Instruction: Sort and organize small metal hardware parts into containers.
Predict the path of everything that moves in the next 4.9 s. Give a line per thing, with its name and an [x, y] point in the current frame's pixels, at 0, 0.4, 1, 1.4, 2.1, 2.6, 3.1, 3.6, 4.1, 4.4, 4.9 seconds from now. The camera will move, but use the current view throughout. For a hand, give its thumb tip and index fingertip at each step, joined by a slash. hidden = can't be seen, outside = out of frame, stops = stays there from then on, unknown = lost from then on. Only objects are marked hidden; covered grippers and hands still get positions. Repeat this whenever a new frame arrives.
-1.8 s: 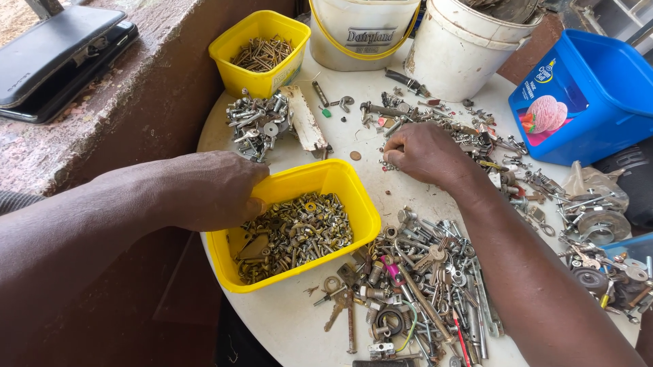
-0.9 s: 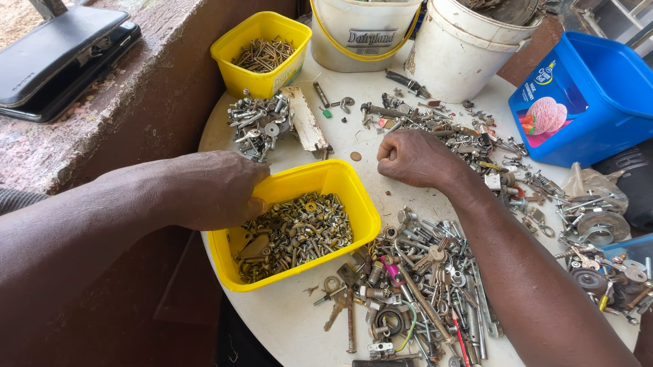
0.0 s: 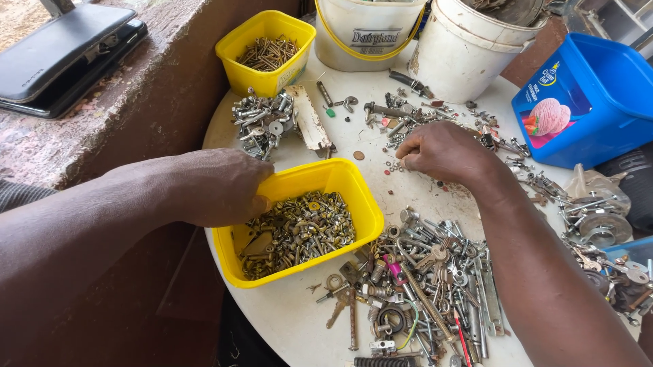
right hand: [408, 159]/[399, 163] [403, 160]/[397, 165] [395, 171]/[393, 175] [405, 153]/[402, 160] [397, 160]/[384, 157] [391, 162]/[386, 163] [411, 166]/[408, 170] [407, 172]/[400, 170] [392, 162]/[394, 162] [402, 127]/[390, 130] [417, 172]/[423, 177]

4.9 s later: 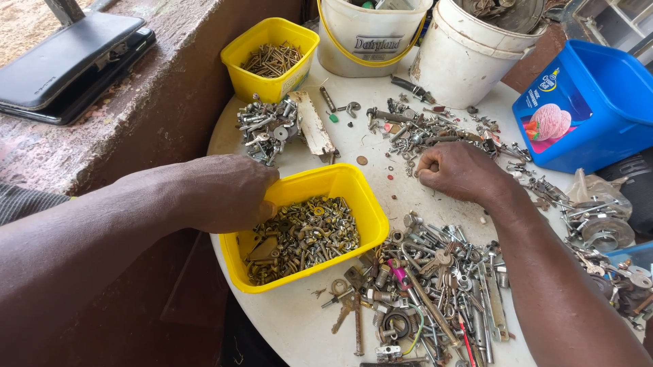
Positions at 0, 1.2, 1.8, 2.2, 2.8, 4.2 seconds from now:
right hand: [417, 175]/[422, 180] [423, 174]/[420, 174] [439, 173]/[431, 168] [431, 171]/[425, 168] [396, 156]/[390, 155] [407, 159]/[406, 157]

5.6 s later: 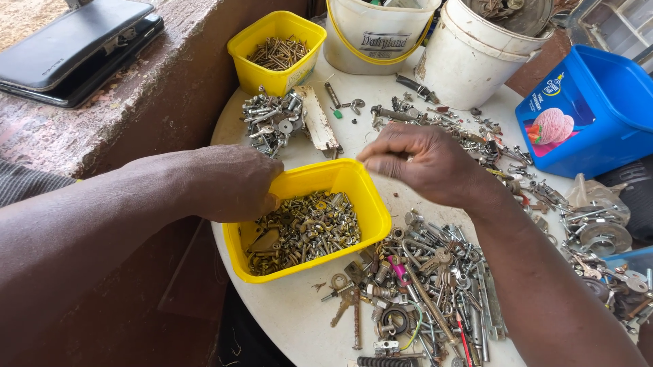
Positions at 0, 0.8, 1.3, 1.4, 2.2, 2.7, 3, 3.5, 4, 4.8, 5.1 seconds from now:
right hand: [368, 160]/[359, 161] [404, 156]/[395, 158] [388, 162]/[388, 167] [388, 163]/[388, 168] [417, 150]/[410, 149] [409, 149]/[401, 144] [406, 149]/[399, 153] [422, 145]/[416, 146] [408, 153]/[399, 152] [374, 149]/[363, 147] [396, 159]/[390, 159]

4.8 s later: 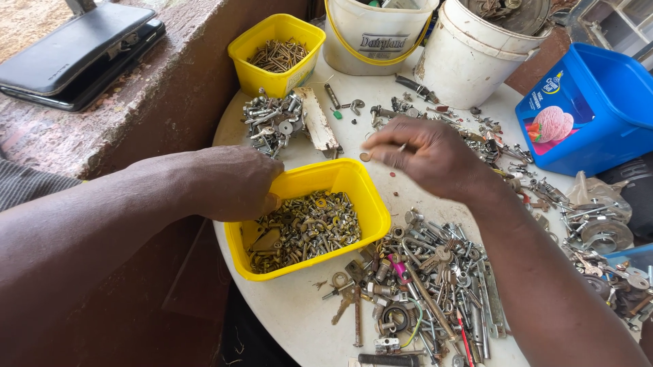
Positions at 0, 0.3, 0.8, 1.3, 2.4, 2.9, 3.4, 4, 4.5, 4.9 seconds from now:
right hand: [374, 149]/[363, 147] [397, 159]/[391, 159] [427, 154]/[419, 155] [433, 168]/[418, 167] [447, 201]/[448, 202] [436, 207]/[442, 223] [434, 168]/[431, 167] [445, 162]/[437, 160] [442, 164]/[440, 161] [374, 174]/[368, 168]

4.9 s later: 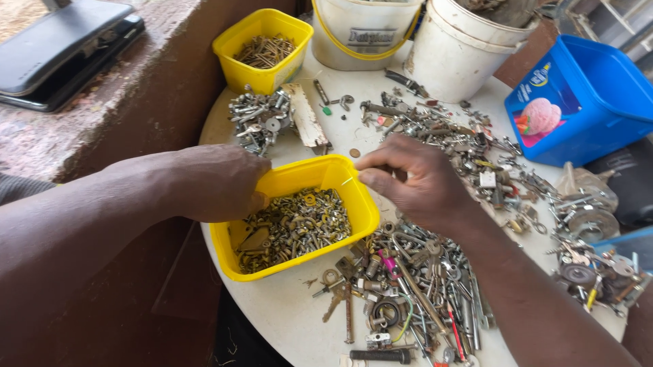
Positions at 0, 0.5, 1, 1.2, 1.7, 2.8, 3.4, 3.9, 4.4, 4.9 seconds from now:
right hand: [363, 171]/[357, 165] [419, 155]/[411, 150] [427, 152]/[425, 146] [428, 149]/[422, 144] [422, 152]/[413, 149] [440, 136]/[434, 127] [437, 161]/[432, 154] [434, 161]/[429, 156] stops

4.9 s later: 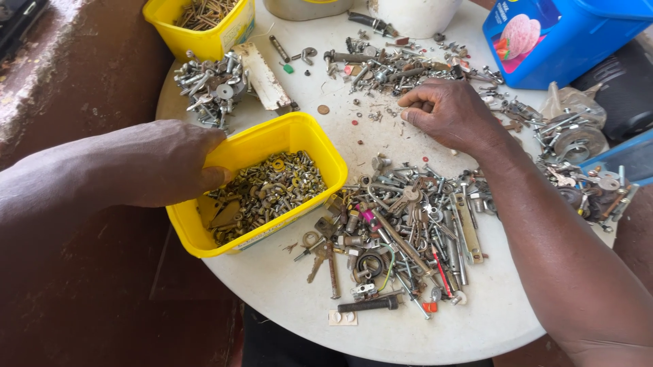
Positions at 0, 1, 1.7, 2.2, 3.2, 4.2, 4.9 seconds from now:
right hand: [405, 113]/[400, 103] [419, 99]/[415, 94] [388, 114]/[391, 116] [390, 109]/[389, 110] [379, 109]/[379, 104] [376, 114]/[369, 115] [379, 119]/[372, 115]

